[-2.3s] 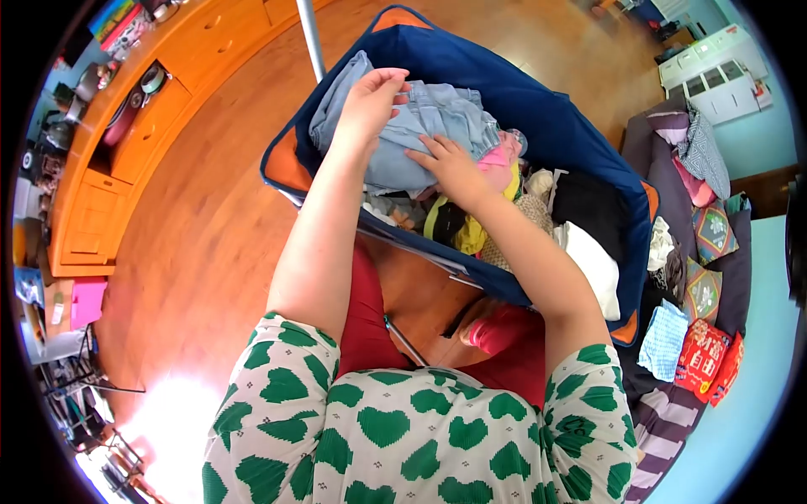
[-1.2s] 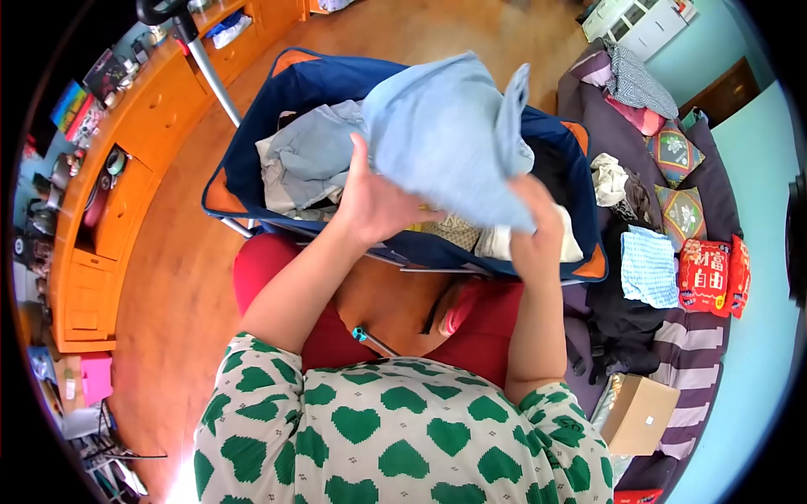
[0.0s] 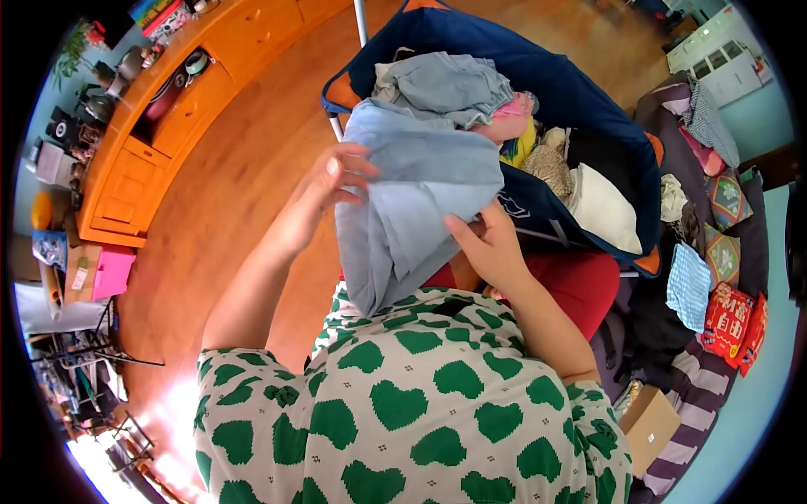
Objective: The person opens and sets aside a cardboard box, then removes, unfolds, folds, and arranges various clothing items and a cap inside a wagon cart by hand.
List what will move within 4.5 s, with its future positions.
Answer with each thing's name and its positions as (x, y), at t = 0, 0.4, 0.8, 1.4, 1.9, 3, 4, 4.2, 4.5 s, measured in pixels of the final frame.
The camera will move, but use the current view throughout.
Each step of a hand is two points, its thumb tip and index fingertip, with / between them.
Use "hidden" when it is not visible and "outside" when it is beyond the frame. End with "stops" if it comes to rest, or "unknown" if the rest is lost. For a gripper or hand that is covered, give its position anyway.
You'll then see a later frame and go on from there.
light blue jeans: (414, 195) (393, 194) (362, 184) (500, 238) (532, 242) (531, 246) (471, 240) (457, 223) (467, 234)
left hand: (365, 174)/(359, 152) (358, 187)/(370, 170) (210, 137)/(226, 111) (393, 219)/(385, 212) (541, 294)/(553, 253) (589, 299)/(599, 260) (163, 95)/(189, 78) (171, 103)/(192, 89) (231, 126)/(242, 124)
right hand: (445, 224)/(445, 191) (444, 189)/(454, 170) (513, 185)/(511, 165) (583, 331)/(598, 320) (587, 298)/(601, 283) (594, 296)/(598, 286) (634, 313)/(643, 305) (618, 319)/(625, 313) (609, 321)/(618, 311)

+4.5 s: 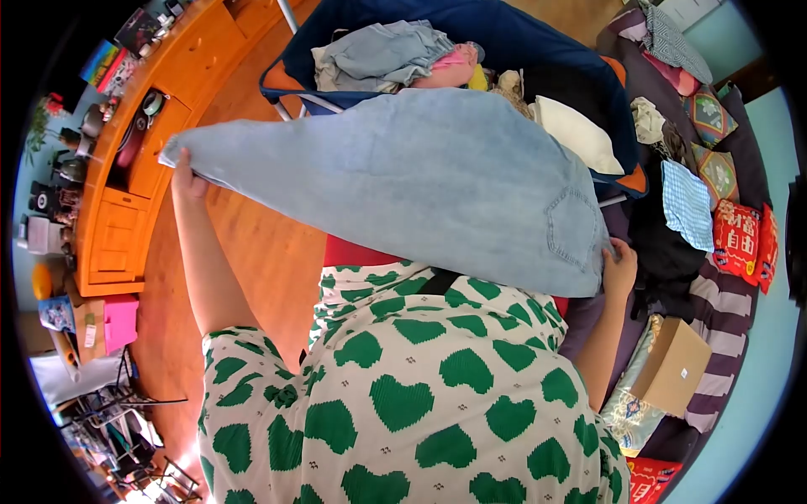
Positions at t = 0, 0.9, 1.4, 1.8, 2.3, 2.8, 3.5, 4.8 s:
light blue jeans: (422, 186) (483, 183) (492, 189) (473, 164) (445, 156) (446, 135) (449, 171) (460, 183)
left hand: (185, 147)/(196, 143) (391, 238)/(402, 218) (369, 104)/(371, 95) (294, 59)/(313, 41) (237, 52)/(241, 40) (238, 26)/(236, 17) (233, 159)/(239, 154) (362, 183)/(362, 169)
right hand: (606, 252)/(614, 239) (613, 241)/(611, 234) (613, 171)/(623, 157) (660, 156)/(667, 142) (672, 149)/(677, 140) (687, 139)/(689, 126) (619, 263)/(622, 246) (596, 193)/(594, 183)

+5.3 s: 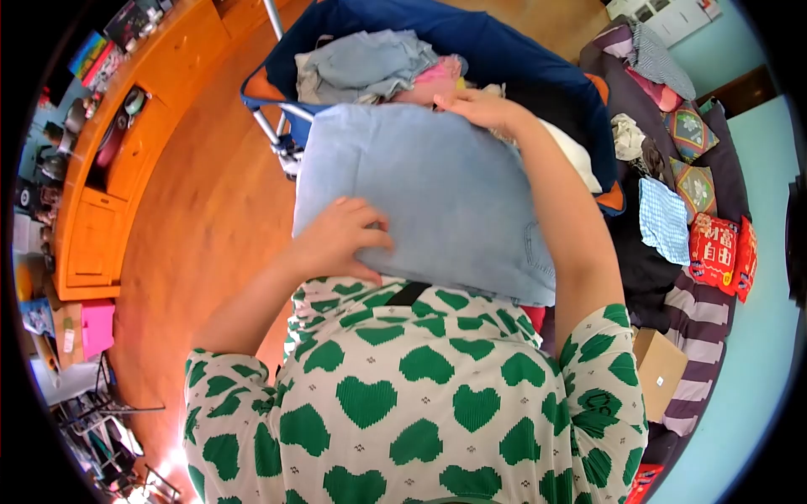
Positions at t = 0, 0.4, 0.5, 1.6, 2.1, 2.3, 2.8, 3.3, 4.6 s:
light blue jeans: (426, 189) (418, 189) (418, 189) (382, 198) (439, 136) (493, 106) (608, 112) (599, 69) (594, 34)
left hand: (378, 275)/(387, 249) (377, 273)/(385, 263) (377, 272)/(384, 262) (381, 282)/(366, 277) (392, 215)/(387, 185) (438, 144)/(424, 127) (529, 69)/(551, 74) unknown
right hand: (436, 99)/(437, 108) (456, 101)/(475, 102) (455, 105)/(474, 103) (395, 149)/(394, 144) (459, 44)/(452, 47) outside unknown

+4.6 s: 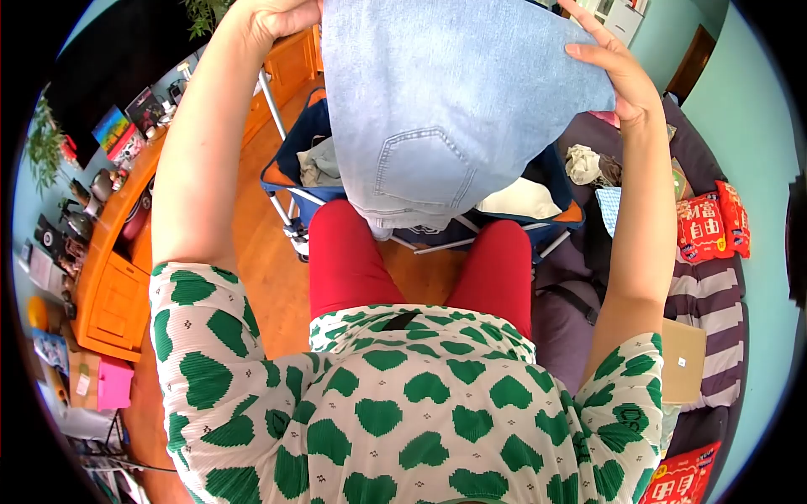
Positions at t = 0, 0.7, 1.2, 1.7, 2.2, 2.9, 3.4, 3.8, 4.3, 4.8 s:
light blue jeans: (448, 94) (449, 100) (451, 118) (441, 197) (476, 51) (434, 157) (407, 58) (416, 247) (439, 245) (360, 259)
left hand: outside outside (371, 51)/(385, 25) (375, 149)/(361, 137) outside (359, 141)/(359, 139) (409, 24)/(395, 20) (521, 307)/(518, 301) (535, 282)/(523, 274) (315, 296)/(309, 298)
right hand: (572, 34)/outside (552, 25)/(547, 3) (548, 58)/(548, 23) (525, 140)/(533, 137) (599, 45)/(599, 29) (513, 156)/(512, 147) (515, 40)/(505, 29) (510, 249)/(505, 243) (532, 208)/(531, 198) (329, 196)/(331, 178)

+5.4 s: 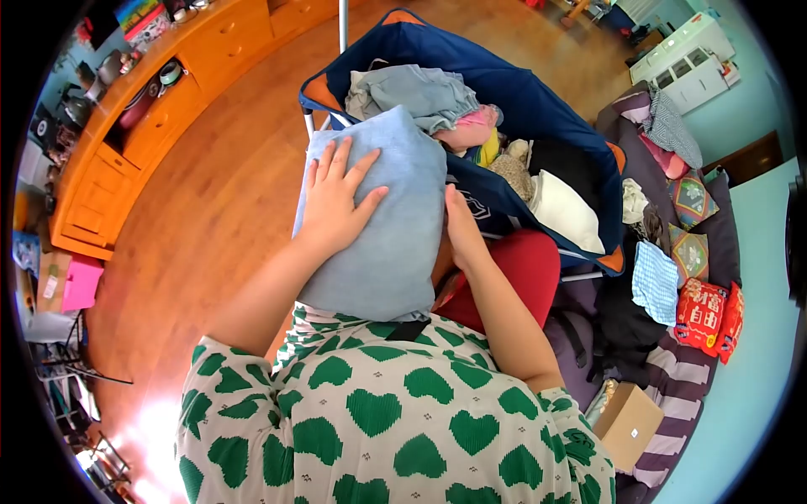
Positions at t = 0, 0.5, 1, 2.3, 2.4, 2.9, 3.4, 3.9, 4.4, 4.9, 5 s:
light blue jeans: (378, 220) (355, 226) (365, 218) (582, 164) (582, 164) (565, 167) stops
denim pants with elastic waistband: (419, 94) (419, 94) (419, 94) (419, 94) (419, 94) (419, 94) (419, 94) (418, 100) (408, 104) (547, 106) (556, 125)
left hand: (380, 189)/(374, 152) (343, 186)/(328, 153) (323, 232)/(296, 198) (572, 153)/(576, 143) (577, 164)/(583, 154) (579, 190)/(583, 175) (535, 153)/(536, 145) (404, 66)/(410, 62) (375, 42)/(372, 41) (509, 103)/(502, 87) (529, 118)/(519, 115)
right hand: (451, 184)/(434, 184) (406, 177)/(395, 185) (398, 267)/(400, 217) (582, 186)/(577, 184) (599, 195)/(603, 198) (580, 171)/(590, 165) (583, 174)/(592, 172) (437, 123)/(435, 98) (438, 82)/(436, 75) (590, 95)/(574, 85) (606, 112)/(592, 102)

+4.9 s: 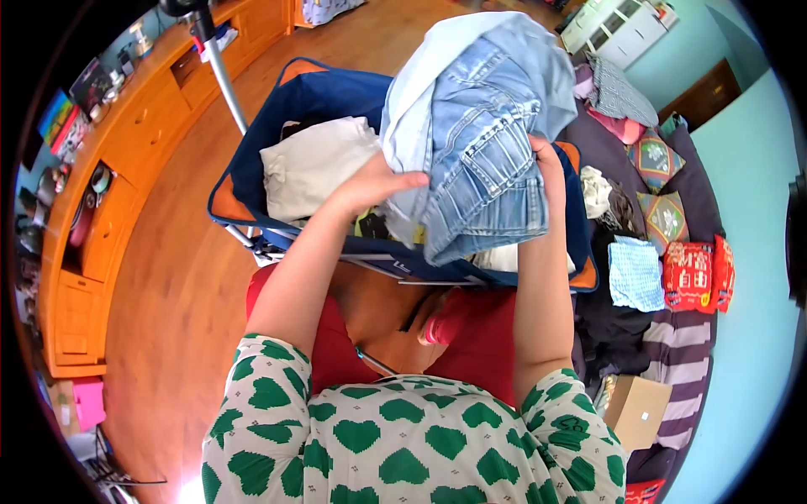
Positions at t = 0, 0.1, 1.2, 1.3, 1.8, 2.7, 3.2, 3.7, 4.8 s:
denim pants with elastic waistband: (479, 139) (494, 159) (419, 215) (419, 211) (445, 180) (427, 215) (425, 211) (505, 269) (573, 315)
left hand: (427, 175)/(419, 143) (455, 189)/(446, 172) (443, 185)/(435, 172) (432, 181)/(429, 172) (409, 170)/(417, 155) (453, 207)/(459, 218) (483, 273)/(486, 231) (450, 245)/(486, 214) (506, 233)/(522, 232)
right hand: (528, 136)/(506, 128) (552, 154)/(532, 146) (459, 236)/(472, 170) (449, 245)/(471, 169) (521, 204)/(525, 163) (501, 218)/(491, 182) (474, 247)/(483, 191) (581, 348)/(576, 340) (660, 395)/(666, 395)

